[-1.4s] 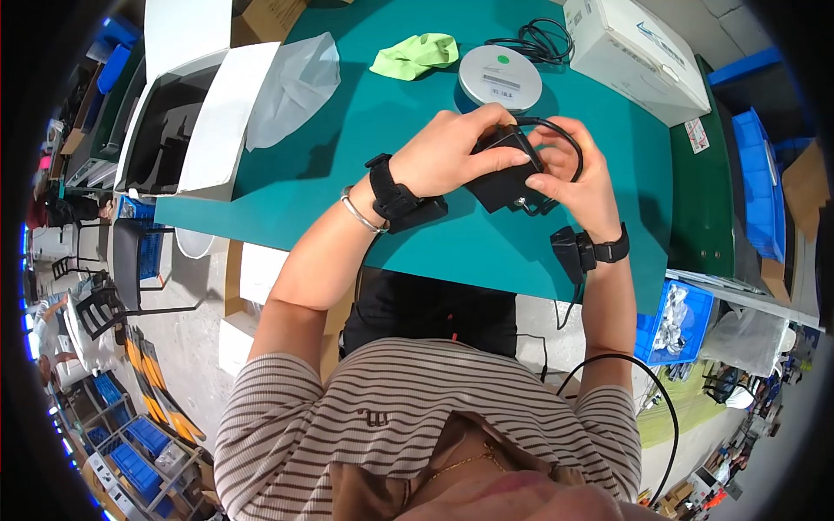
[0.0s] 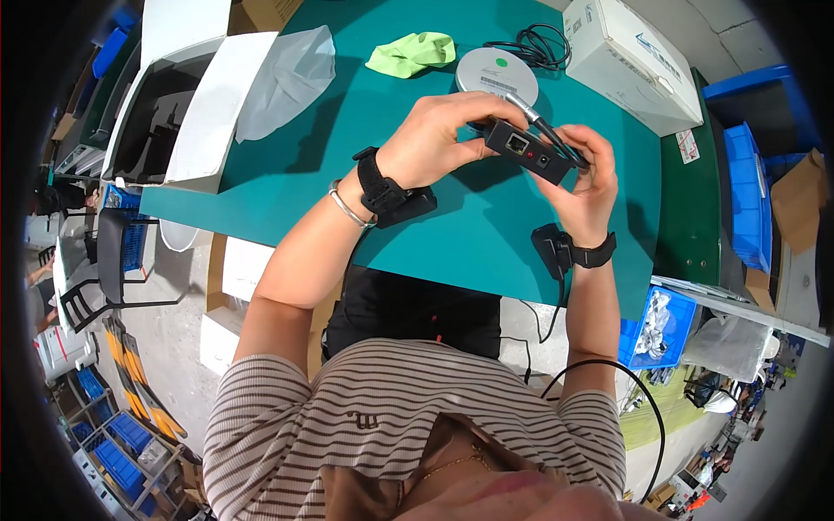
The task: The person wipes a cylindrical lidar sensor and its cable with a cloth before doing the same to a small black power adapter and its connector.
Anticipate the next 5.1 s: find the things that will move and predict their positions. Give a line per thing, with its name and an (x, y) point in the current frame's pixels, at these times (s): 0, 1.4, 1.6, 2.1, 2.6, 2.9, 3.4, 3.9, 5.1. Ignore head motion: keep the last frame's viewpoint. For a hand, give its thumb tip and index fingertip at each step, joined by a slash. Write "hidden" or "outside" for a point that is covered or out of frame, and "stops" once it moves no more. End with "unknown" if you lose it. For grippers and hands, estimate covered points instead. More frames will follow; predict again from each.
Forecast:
small black adapter box with short cable: (528, 148) (533, 142) (533, 144) (570, 154) (576, 140) (563, 135) (561, 138) (565, 147) (556, 128)
light green cloth: (412, 53) (412, 53) (412, 53) (412, 53) (412, 53) (412, 53) (416, 53) (430, 60) (536, 174)
left hand: (493, 147)/(519, 121) (490, 105)/(495, 124) (493, 110)/(496, 128) (421, 51)/(428, 43) (403, 50)/(406, 46) (426, 63)/(426, 57) (403, 67)/(406, 44) (417, 70)/(409, 38) (529, 149)/(529, 154)
right hand: (533, 171)/(559, 133) (558, 146)/(538, 128) (560, 143)/(541, 128) (597, 140)/(574, 132) (595, 125)/(585, 135) (599, 117)/(584, 130) (601, 158)/(600, 160) (612, 179)/(603, 178) (564, 170)/(555, 176)

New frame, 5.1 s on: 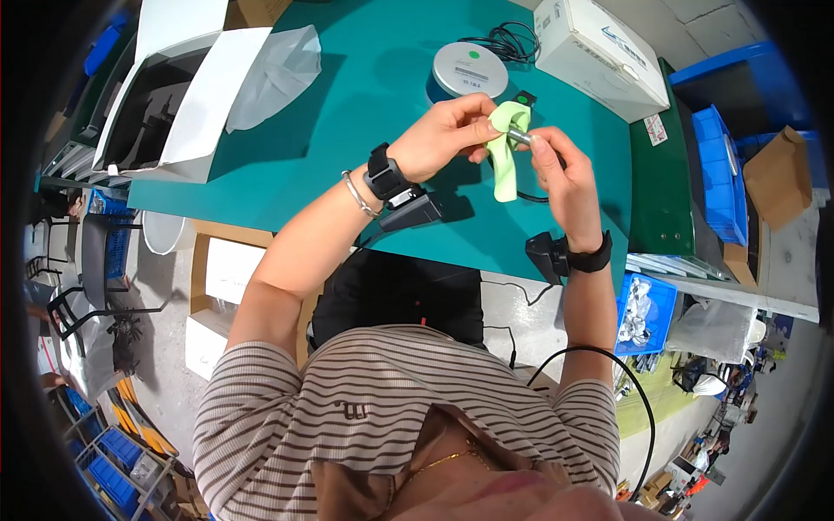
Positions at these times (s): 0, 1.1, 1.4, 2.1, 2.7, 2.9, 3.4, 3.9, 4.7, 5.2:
small black adapter box with short cable: (523, 106) (521, 111) (521, 113) (505, 121) (514, 106) (517, 110) (518, 136) (516, 139) (533, 149) (559, 134)
light green cloth: (506, 141) (497, 102) (482, 86) (467, 73) (494, 148) (489, 169) (464, 94) (456, 94) (480, 174) (477, 168)
left hand: (499, 125)/(499, 130) (482, 118)/(488, 95) (476, 99)/(480, 84) (463, 80)/(468, 74) (508, 145)/(512, 144) (508, 156)/(501, 148) (451, 69)/(460, 71) (448, 69)/(456, 73) (493, 155)/(487, 166) (488, 151)/(480, 159)
right hand: (532, 142)/(524, 149) (523, 116)/(498, 122) (526, 119)/(501, 125) (536, 119)/(510, 121) (548, 120)/(533, 106) (539, 124)/(541, 115) (597, 201)/(592, 181) (569, 174)/(577, 152) (595, 162)/(600, 149) (562, 153)/(574, 116)

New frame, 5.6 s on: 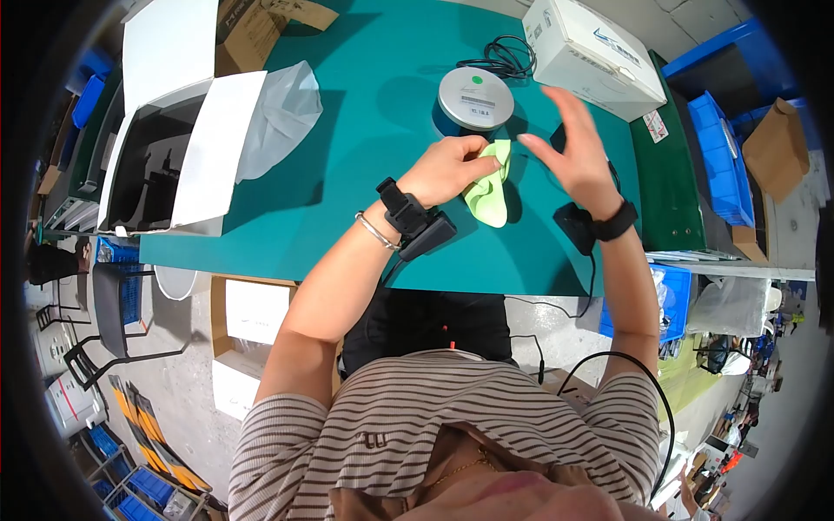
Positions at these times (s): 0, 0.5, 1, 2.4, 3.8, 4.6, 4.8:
light green cloth: (490, 185) (433, 123) (434, 118) (422, 112) (391, 93) stops
cylindrical lidar sensor with cable: (473, 103) (477, 105) (477, 119) (467, 119) stops
left hand: (495, 158)/(490, 168) (425, 95)/(432, 96) (436, 103)/(427, 92) (422, 95)/(414, 86) (394, 82)/(390, 73) (403, 87)/(399, 77) (400, 87)/(396, 77)
right hand: (530, 137)/(555, 89) (469, 130)/(500, 79) (489, 159)/(509, 110) (622, 383)/(624, 386) (583, 436)/(597, 446) (596, 441)/(614, 448) (593, 448)/(612, 455)

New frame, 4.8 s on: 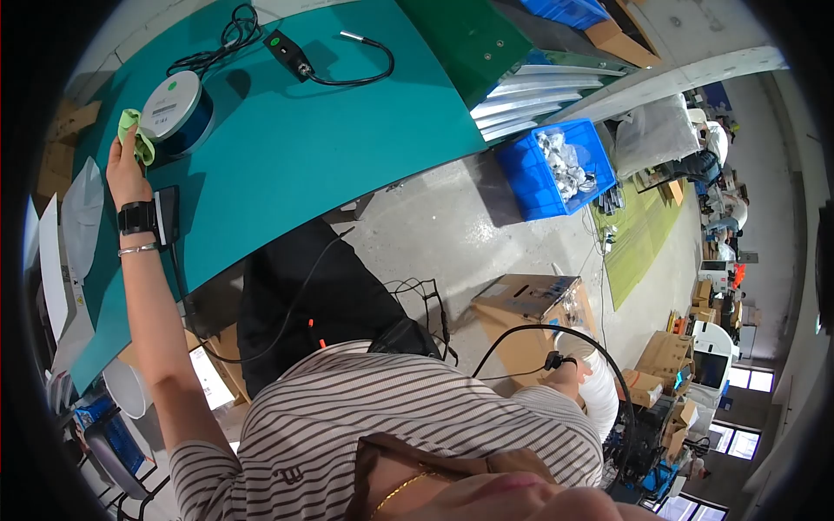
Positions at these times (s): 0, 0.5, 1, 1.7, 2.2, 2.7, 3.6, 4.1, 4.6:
right hand: (576, 336)/(601, 333) (569, 351)/(595, 346) (566, 373)/(591, 365) (565, 374)/(594, 370) (568, 375)/(593, 370) (566, 379)/(588, 373) (578, 370)/(599, 360) (581, 346)/(598, 331) (468, 139)/(471, 110)

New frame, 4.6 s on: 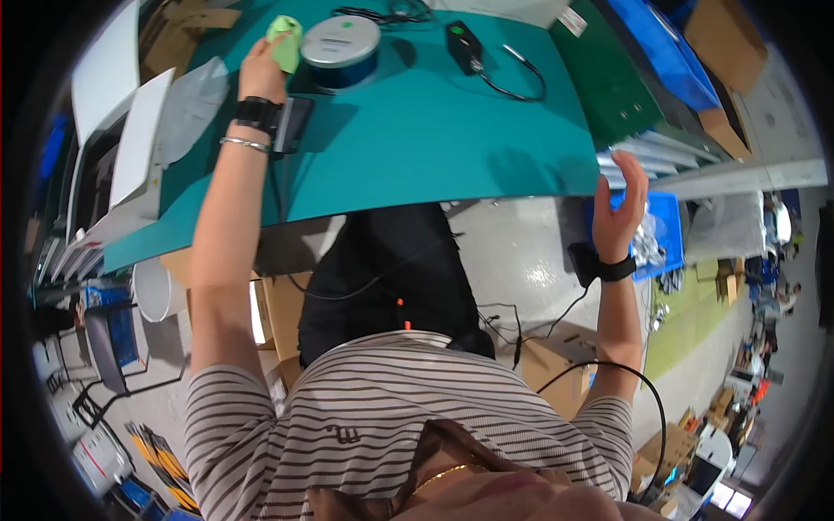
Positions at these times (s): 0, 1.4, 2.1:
light green cloth: (285, 43) (348, 26) (277, 61)
cylindrical lidar sensor with cable: (340, 49) (358, 51) (345, 49)
left hand: (282, 33)/(285, 30) (337, 37)/(344, 27) (267, 46)/(270, 42)
right hand: (604, 177)/(616, 154) (351, 73)/(381, 13) outside

